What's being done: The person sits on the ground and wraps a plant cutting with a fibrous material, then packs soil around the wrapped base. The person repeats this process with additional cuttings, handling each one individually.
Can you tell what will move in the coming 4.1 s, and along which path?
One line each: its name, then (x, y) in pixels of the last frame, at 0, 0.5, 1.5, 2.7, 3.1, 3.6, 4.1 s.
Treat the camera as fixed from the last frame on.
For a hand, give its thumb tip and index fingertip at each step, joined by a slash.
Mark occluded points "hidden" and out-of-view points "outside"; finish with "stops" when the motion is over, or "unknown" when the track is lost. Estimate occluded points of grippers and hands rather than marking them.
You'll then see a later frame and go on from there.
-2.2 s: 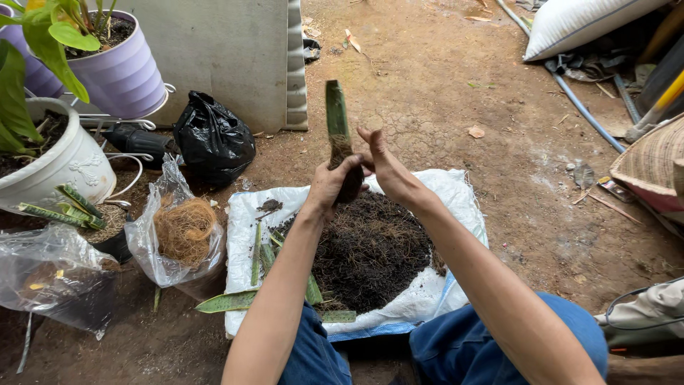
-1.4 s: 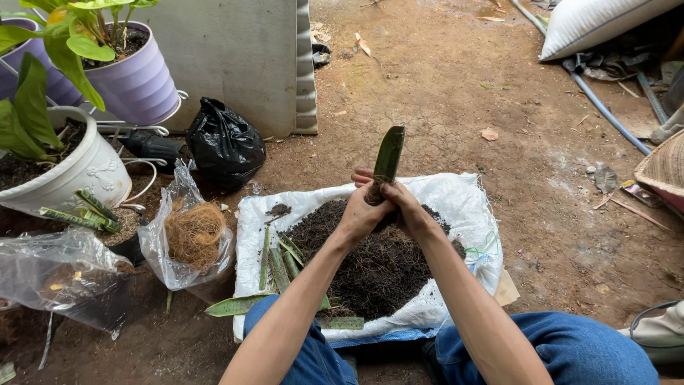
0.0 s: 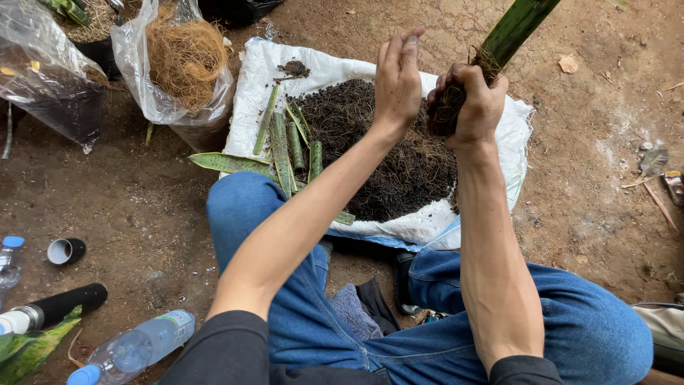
green snake plant cutting with fiber and soil wrapped base: (483, 66) (507, 78) (517, 82) (473, 88) (453, 99) (464, 109) (453, 103)
left hand: (411, 42)/(423, 32) (422, 88)/(460, 75) (496, 131)/(477, 89) (408, 95)/(433, 76) (369, 79)/(400, 62) (383, 91)/(414, 76) (366, 81)/(387, 61)
right hand: (459, 68)/(459, 72) (488, 75)/(474, 85) (552, 81)/(495, 90) (469, 84)/(450, 82) (429, 100)/(433, 82) (441, 112)/(428, 112) (420, 100)/(416, 99)

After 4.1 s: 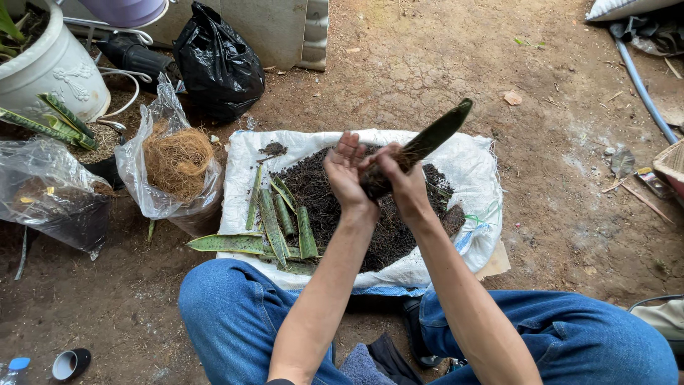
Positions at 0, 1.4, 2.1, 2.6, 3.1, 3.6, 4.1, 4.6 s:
green snake plant cutting with fiber and soil wrapped base: (406, 157) (384, 165) (376, 145) (333, 157) (362, 157) (415, 182) (398, 167) (406, 145)
left hand: (332, 153)/(347, 134) (410, 171)/(406, 148) (386, 146)/(397, 144) (347, 147)/(357, 152) (377, 149)/(378, 162) (427, 178)/(412, 174) (415, 160)/(401, 167) (370, 154)/(364, 130)
right hand: (377, 160)/(376, 160) (373, 204)/(376, 189) (396, 160)/(378, 170) (369, 181)/(380, 173) (419, 159)/(377, 164) (419, 147)/(397, 164) (416, 145)/(392, 154) (438, 147)/(393, 148)

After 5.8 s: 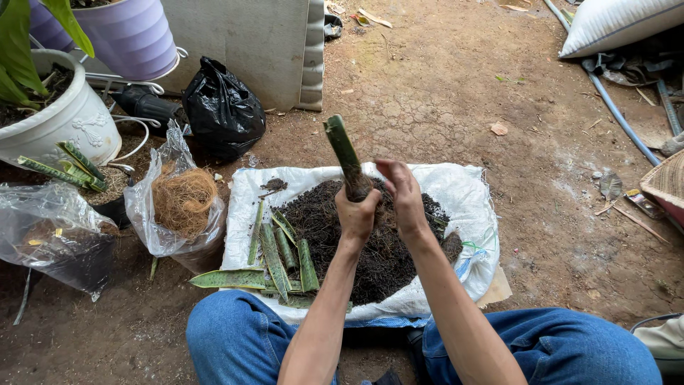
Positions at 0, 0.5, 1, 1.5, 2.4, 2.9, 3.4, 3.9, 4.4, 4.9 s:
green snake plant cutting with fiber and soil wrapped base: (355, 178) (350, 172) (359, 175) (391, 182) (452, 176) (417, 185) (388, 198) (390, 200) (367, 197) (376, 196)
left hand: (378, 190)/(373, 190) (376, 187)/(370, 188) (380, 189)/(374, 185) (402, 206)/(382, 167) (427, 206)/(388, 154) (352, 178)/(370, 161) (324, 196)/(341, 178) (326, 197)/(346, 181) (327, 194)/(347, 179) (314, 202)/(338, 183)
right hand: (399, 166)/(377, 162) (412, 162)/(379, 164) (398, 165)/(375, 168) (386, 197)/(383, 158) (435, 172)/(430, 176) (394, 183)/(391, 188) (359, 208)/(360, 195) (366, 202)/(366, 204) (346, 209)/(351, 190) (353, 207)/(354, 200)

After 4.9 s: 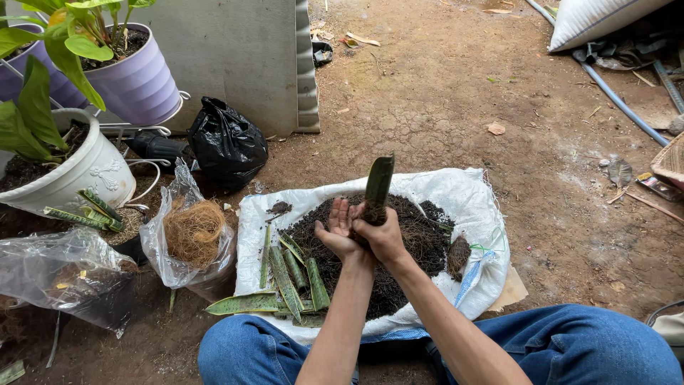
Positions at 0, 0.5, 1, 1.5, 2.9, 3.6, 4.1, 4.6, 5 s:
green snake plant cutting with fiber and soil wrapped base: (374, 210) (394, 197) (383, 200) (382, 194) (379, 179) (375, 180) (380, 178) (380, 176) (389, 179)
left hand: (317, 222)/(339, 201) (331, 218)/(351, 202) (322, 220)/(341, 200) (340, 199)/(359, 187) (374, 208)/(371, 182) (366, 211)/(367, 183) (378, 211)/(368, 179) (375, 209)/(366, 179) (393, 213)/(373, 177)
right hand: (353, 223)/(354, 217) (376, 200)/(377, 207) (369, 210)/(362, 207) (382, 213)/(387, 183) (389, 210)/(396, 167) (386, 212)/(392, 166) (390, 211)/(391, 162) (388, 210)/(392, 163) (390, 203)/(396, 165)

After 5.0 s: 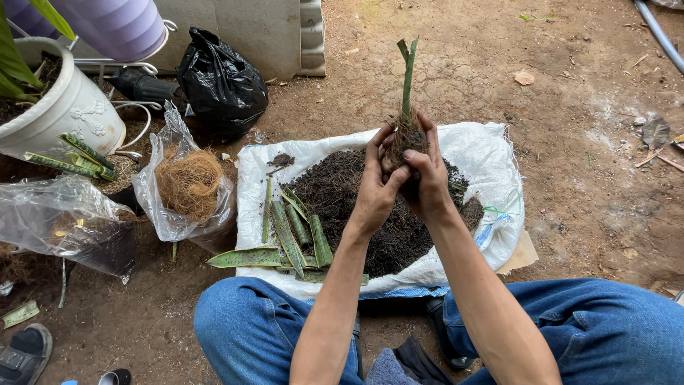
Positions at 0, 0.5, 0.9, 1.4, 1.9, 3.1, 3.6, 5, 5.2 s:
green snake plant cutting with fiber and soil wrapped base: (405, 128) (407, 124) (406, 129) (398, 132) (372, 142) (312, 157) (327, 156) (385, 161) (384, 160)
left hand: (408, 168)/(386, 126) (417, 179)/(390, 126) (411, 177)/(391, 129) (405, 171)/(384, 133) (374, 156)/(372, 145) (337, 158)/(337, 159) (350, 156)/(349, 156) (361, 159)/(390, 149) (365, 158)/(387, 150)
right hand: (405, 156)/(414, 112) (421, 143)/(405, 119) (426, 136)/(398, 127) (433, 135)/(395, 132) (398, 152)/(377, 133) (368, 215)/(362, 197) (397, 173)/(392, 162) stops

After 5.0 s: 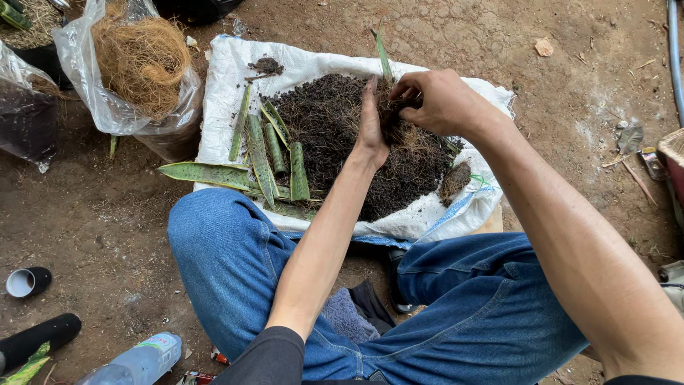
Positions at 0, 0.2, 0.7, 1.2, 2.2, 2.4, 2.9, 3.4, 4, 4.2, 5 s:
green snake plant cutting with fiber and soil wrapped base: (389, 94) (387, 93) (387, 96) (385, 95) (426, 72) (427, 66) (428, 35) (458, 10) (436, 20) (417, 32) (422, 39)
left hand: (366, 84)/(396, 81) (370, 85)/(392, 82) (374, 90)/(383, 78) (404, 89)/(383, 95) (381, 84)/(401, 60) (380, 81)/(395, 47) (391, 85)/(380, 38) (432, 73)/(429, 65) (408, 80)/(441, 63) (376, 78)/(428, 61) (393, 79)/(429, 66)
right hand: (405, 112)/(396, 95) (408, 109)/(400, 96) (407, 109)/(402, 96) (424, 103)/(416, 90) (389, 73)/(424, 44) (390, 71)/(403, 65) (408, 56)/(422, 76) (437, 28)/(445, 51) (419, 40)/(427, 57) (402, 51)/(409, 69) (401, 46)/(402, 63)

